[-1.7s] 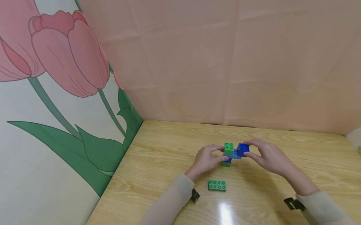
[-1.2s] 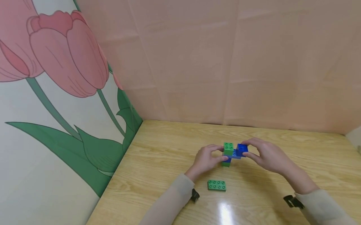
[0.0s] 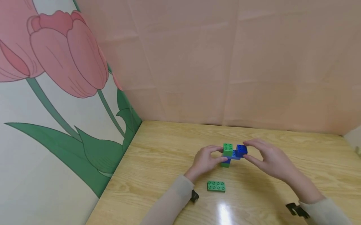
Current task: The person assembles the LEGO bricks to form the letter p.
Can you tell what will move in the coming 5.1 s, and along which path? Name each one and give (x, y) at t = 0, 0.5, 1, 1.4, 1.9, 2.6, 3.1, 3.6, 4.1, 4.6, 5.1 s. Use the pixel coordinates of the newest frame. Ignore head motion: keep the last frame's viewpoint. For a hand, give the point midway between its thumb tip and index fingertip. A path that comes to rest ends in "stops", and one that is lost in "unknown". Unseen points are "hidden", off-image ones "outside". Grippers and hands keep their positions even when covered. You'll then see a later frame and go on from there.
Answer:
green and blue brick stack: (227, 156) (227, 156) (227, 156) (227, 156) (227, 156) (227, 157) (226, 158) (227, 158) (227, 156) (225, 165) (226, 162)
long green brick: (216, 186) (216, 186) (216, 186) (216, 186) (216, 186) (215, 188) (218, 185) (223, 180) (227, 168) (229, 159) (231, 152)
right hand: (251, 151) (243, 162) (232, 175) (226, 185) (225, 190) (226, 190) (229, 186) (233, 182) (238, 170) (241, 161) (243, 154)

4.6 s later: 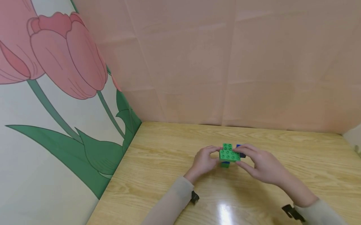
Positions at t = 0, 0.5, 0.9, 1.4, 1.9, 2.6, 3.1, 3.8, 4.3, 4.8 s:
long green brick: (230, 156) (231, 149) (232, 145) stops
right hand: (242, 157) (244, 150) (245, 147) (244, 146) (241, 145) (241, 145) (241, 146) (241, 144) (248, 143) (251, 151)

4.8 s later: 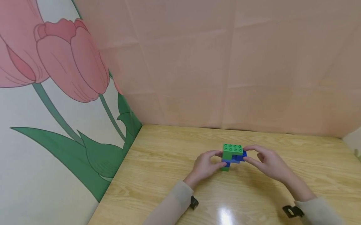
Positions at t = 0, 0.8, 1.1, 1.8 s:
green and blue brick stack: (227, 161) (227, 164) (228, 165) (226, 168)
right hand: (251, 155) (251, 154) (248, 155) (244, 158)

